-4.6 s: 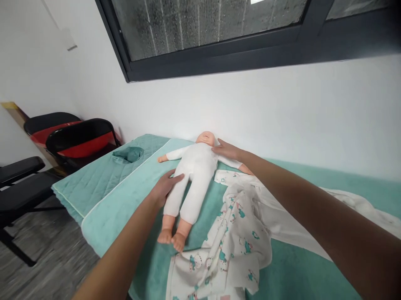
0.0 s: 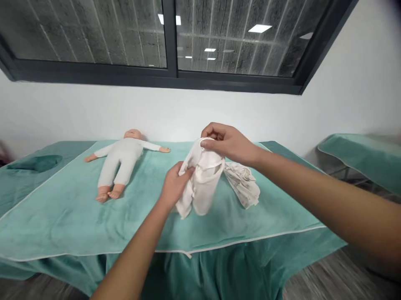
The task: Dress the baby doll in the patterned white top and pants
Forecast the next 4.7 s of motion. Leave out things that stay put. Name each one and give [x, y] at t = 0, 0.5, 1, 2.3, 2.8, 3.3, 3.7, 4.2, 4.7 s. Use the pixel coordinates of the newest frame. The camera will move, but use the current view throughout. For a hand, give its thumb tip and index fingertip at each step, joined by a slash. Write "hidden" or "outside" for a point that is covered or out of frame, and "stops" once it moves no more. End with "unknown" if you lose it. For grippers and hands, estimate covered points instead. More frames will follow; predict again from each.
patterned white baby top: [202, 178] [150, 206] [136, 212] [178, 203] [182, 190] [185, 176] [183, 172] [184, 171] [189, 171]
patterned white baby pants: [243, 183] [249, 183] [253, 184] stops
left hand: [194, 168]/[193, 166] [152, 178]/[158, 175] [161, 171]/[170, 167] [128, 186]/[136, 171] [131, 179]/[136, 167] [176, 172]/[179, 170] [174, 164]/[173, 157] [175, 163]/[173, 157] [182, 174]/[185, 170]
right hand: [200, 142]/[201, 142] [237, 179]/[229, 175] [211, 191]/[207, 176] [222, 178]/[210, 166] [229, 171]/[226, 172] [189, 167]/[189, 165] [191, 163]/[193, 155] stops

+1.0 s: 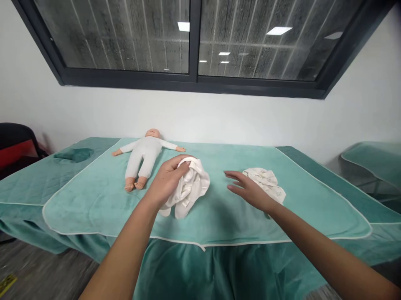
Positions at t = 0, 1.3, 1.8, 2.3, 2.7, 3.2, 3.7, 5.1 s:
patterned white baby top: [188, 185] [213, 186] [206, 182] [202, 172] [199, 169] [200, 169] [205, 168] [203, 170]
left hand: [192, 162]/[197, 160] [162, 173]/[169, 161] [157, 170]/[161, 160] [192, 169]/[194, 168] [189, 162]/[188, 155] [191, 161]/[188, 155] [197, 171]/[200, 167] [160, 175]/[161, 168]
right hand: [229, 186]/[225, 173] [241, 174]/[230, 163] [245, 171]/[241, 171] [204, 165]/[203, 163] [205, 161]/[207, 155] [205, 161]/[206, 155] [204, 161]/[206, 157] [238, 169]/[242, 167]

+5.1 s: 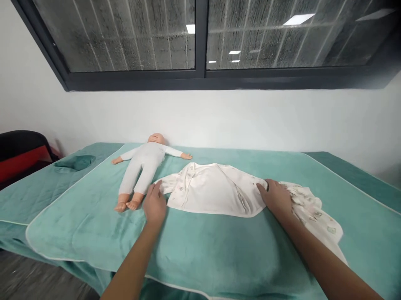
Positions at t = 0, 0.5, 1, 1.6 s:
left hand: [159, 192]/[162, 182] [167, 189]/[170, 181] [173, 190]/[175, 188] [174, 192]/[176, 192]
right hand: [260, 185]/[265, 182] [272, 179]/[273, 172] [196, 175]/[191, 174] [193, 175]/[190, 168]

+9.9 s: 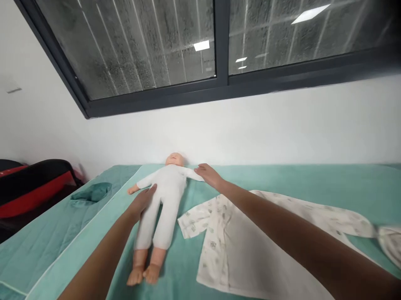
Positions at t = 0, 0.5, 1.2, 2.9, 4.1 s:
baby doll: [168, 187] [171, 183] [286, 235] [277, 235] [284, 235]
patterned white baby top: [257, 246] [257, 246] [257, 246] [242, 246] [242, 243]
left hand: [158, 185]/[158, 190] [161, 184]/[170, 183] [264, 230]/[265, 230] [224, 216]/[222, 212] [234, 207]/[234, 204]
right hand: [196, 171]/[197, 168] [175, 158]/[182, 156] [266, 183]/[268, 172] [227, 207]/[229, 208] [305, 204]/[304, 209]

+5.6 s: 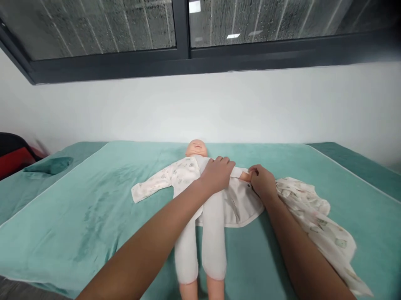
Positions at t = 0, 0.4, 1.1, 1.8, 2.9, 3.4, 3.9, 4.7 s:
baby doll: [202, 198] [192, 181] [188, 182] [189, 196] [189, 196] [190, 179] stops
patterned white baby top: [210, 193] [210, 192] [211, 194] [192, 184] [190, 185] [189, 168] [187, 169] [183, 171]
patterned white baby pants: [318, 221] [318, 221] [318, 221] [318, 221] [318, 221] [318, 221] [316, 225] [308, 220]
left hand: [226, 174]/[233, 170] [222, 168]/[226, 165] [227, 174]/[228, 161] [179, 165]/[182, 163] [161, 184]/[164, 181] [177, 173]/[178, 164] unknown
right hand: [254, 171]/[249, 170] [247, 168]/[245, 171] [247, 173]/[243, 168] [238, 204]/[222, 187] [223, 197]/[226, 195] [206, 170]/[204, 169] [303, 186]/[309, 193] [284, 192]/[295, 200]

